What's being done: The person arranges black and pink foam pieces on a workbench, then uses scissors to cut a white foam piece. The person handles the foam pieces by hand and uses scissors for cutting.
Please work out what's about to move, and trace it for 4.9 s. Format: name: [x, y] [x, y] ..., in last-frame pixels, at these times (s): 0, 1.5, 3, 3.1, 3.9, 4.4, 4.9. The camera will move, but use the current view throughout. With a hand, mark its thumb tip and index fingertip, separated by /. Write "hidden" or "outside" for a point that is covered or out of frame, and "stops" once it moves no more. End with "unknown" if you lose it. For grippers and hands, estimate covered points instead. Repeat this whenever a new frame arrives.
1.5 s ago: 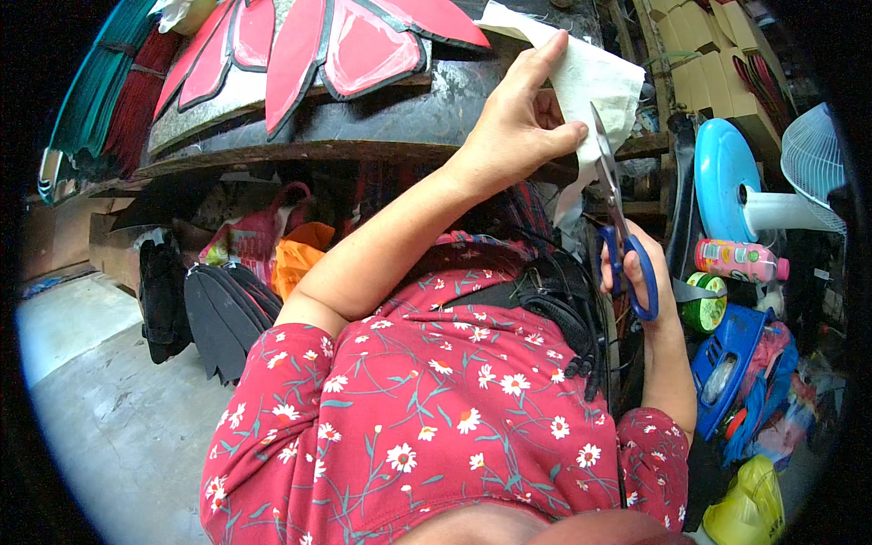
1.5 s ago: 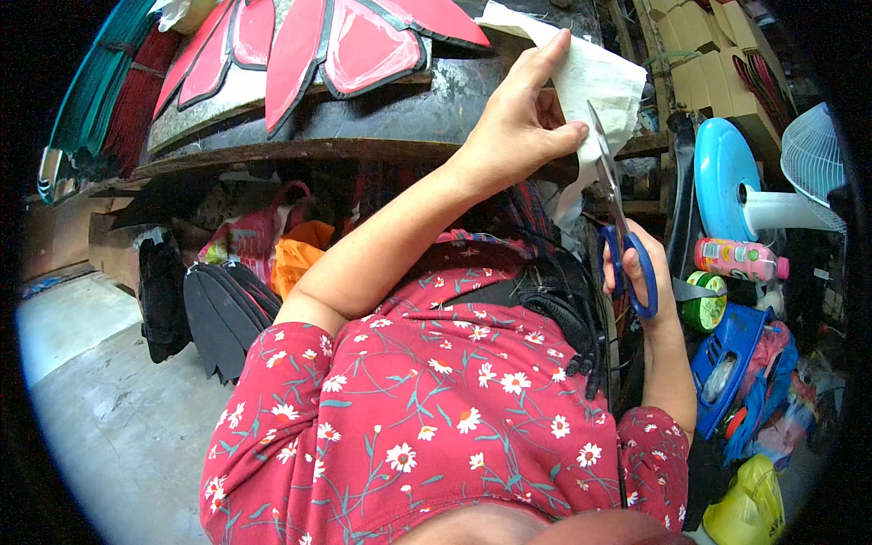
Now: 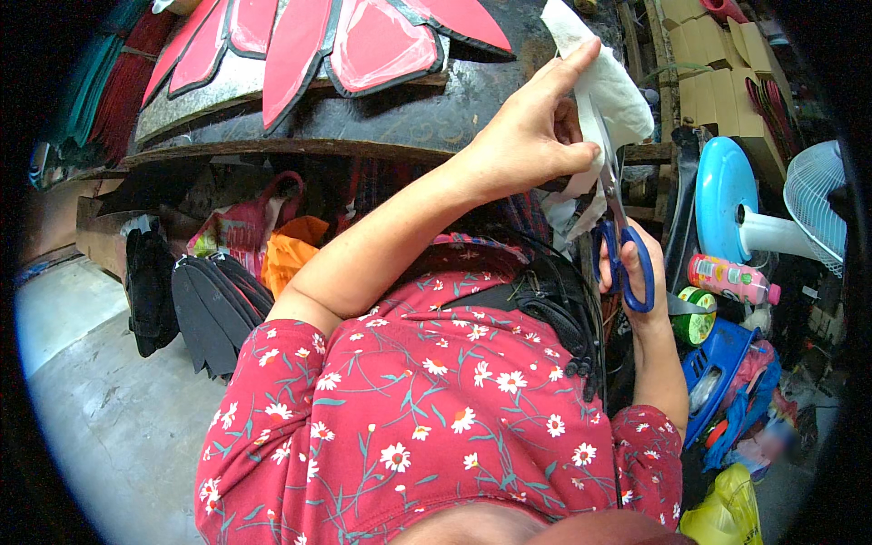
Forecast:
blue-handled scissors: [619, 215] [625, 205] [619, 182] [618, 178] [621, 167] [622, 154] [627, 157]
white fabric-like sheet: [609, 93] [596, 81] [604, 112] [603, 110] [595, 118] stops
left hand: [594, 151]/[594, 50] [588, 105]/[554, 8] [567, 72]/[561, 89] [565, 70]/[562, 88] [551, 57]/[557, 82] [538, 53]/[551, 80] [533, 45]/[551, 77]
right hand: [629, 245]/[604, 253] [642, 239]/[607, 237] [635, 206]/[609, 221] [637, 202]/[610, 220] [643, 194]/[620, 212] [639, 186]/[618, 191] [637, 188]/[632, 201]

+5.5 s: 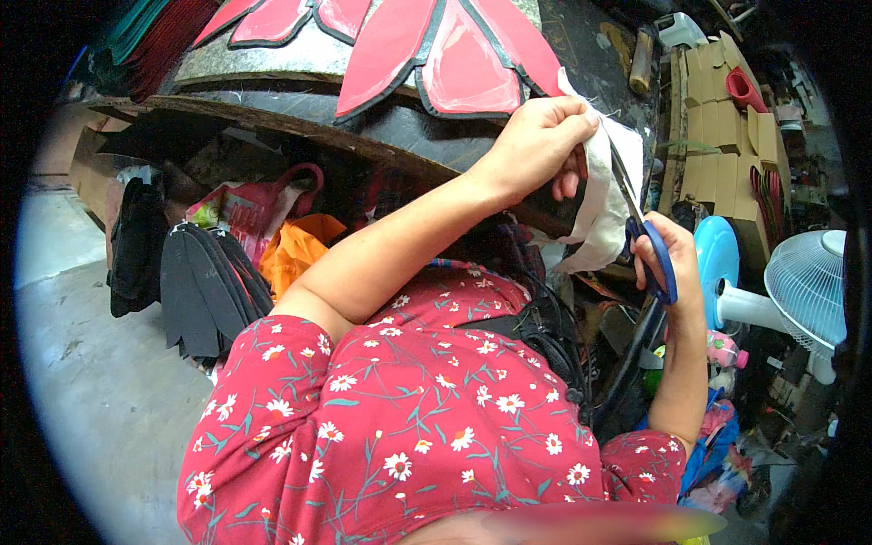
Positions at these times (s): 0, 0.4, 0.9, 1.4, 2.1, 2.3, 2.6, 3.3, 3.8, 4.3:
blue-handled scissors: [638, 218] [639, 213] [654, 224] [628, 220] [640, 224] [649, 236] [651, 252] [621, 285] [622, 281] [621, 290]
white fabric-like sheet: [609, 180] [602, 182] [600, 176] [602, 165] [598, 177] [598, 177] [598, 177] [590, 161] [590, 164] [592, 176]
narrow white strip: hidden hidden hidden [565, 209] [461, 96] [433, 106] [452, 140] stops
left hand: [595, 118]/[596, 143] [593, 119]/[593, 143] [592, 126]/[589, 143] [572, 155]/[552, 168] outside outside [498, 46]/[480, 26] [601, 59]/[624, 12] [547, 260]/[554, 238] [511, 231]/[471, 222]
right hand: [628, 237]/[634, 247] [638, 226]/[632, 243] [666, 247]/[642, 256] [655, 243]/[627, 253] [629, 247]/[637, 255] [640, 253]/[642, 262] [643, 269]/[641, 279] [611, 300]/[614, 311] [607, 293]/[613, 306] [606, 301]/[612, 316]

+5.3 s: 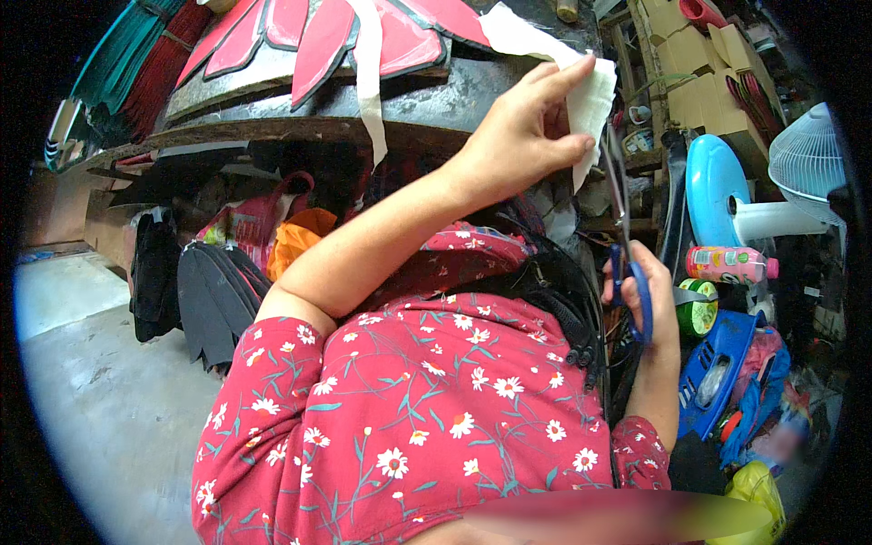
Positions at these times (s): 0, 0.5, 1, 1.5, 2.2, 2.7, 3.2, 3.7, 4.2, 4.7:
blue-handled scissors: [624, 232] [613, 242] [612, 237] [612, 244] [613, 242] [605, 244] [601, 241] [606, 246] [604, 251] [604, 242]
white fabric-like sheet: [583, 87] [588, 101] [598, 110] [596, 107] [594, 101] [570, 107] [593, 110] [582, 110] [571, 103] [585, 114]
left hand: [588, 145]/[592, 61] [589, 168]/[574, 63] [599, 192]/[586, 81] [593, 175]/[571, 57] [590, 182]/[563, 51] [575, 150]/[564, 81] [586, 184]/[570, 65] [565, 159]/[555, 65] [565, 162]/[537, 50] [573, 182]/[552, 61]
right hand: [614, 280]/[610, 267] [608, 278]/[604, 282] [613, 274]/[599, 278] [607, 279]/[601, 281] [621, 288]/[603, 286] [608, 283]/[601, 283] [612, 279]/[591, 278] [606, 281]/[598, 283] [611, 291]/[598, 291] [613, 282]/[595, 283]

